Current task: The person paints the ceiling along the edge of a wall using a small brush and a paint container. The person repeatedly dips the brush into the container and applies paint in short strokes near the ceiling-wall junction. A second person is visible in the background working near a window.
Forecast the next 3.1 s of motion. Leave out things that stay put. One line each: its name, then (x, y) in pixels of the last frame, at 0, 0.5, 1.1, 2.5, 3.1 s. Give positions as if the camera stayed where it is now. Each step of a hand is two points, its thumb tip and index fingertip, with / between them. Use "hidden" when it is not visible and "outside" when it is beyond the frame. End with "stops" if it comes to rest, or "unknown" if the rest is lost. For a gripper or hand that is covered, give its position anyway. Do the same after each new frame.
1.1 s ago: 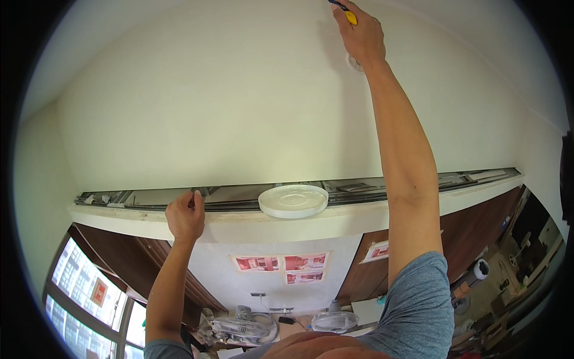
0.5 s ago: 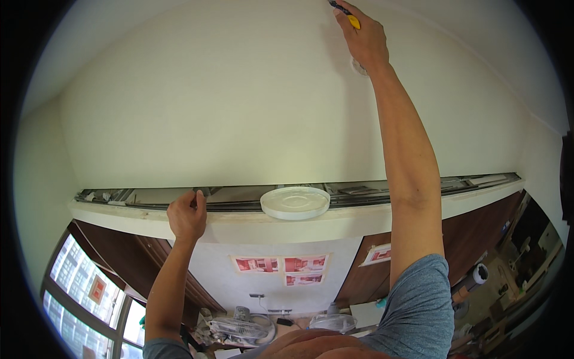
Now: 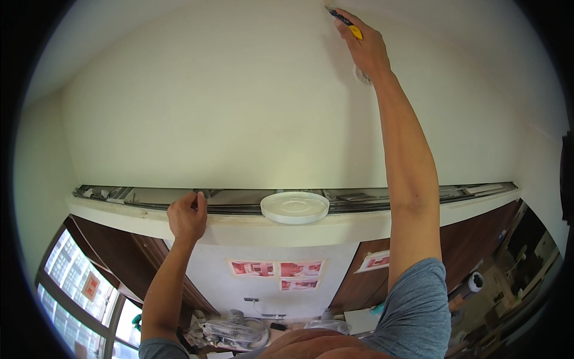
small paintbrush with yellow and black handle: (347, 23) (368, 33) (359, 28) (353, 22) (356, 22)
right hand: (336, 25)/(339, 18) (364, 34)/(362, 25) (352, 26)/(355, 20) (344, 19)/(350, 13) (348, 19)/(350, 14)

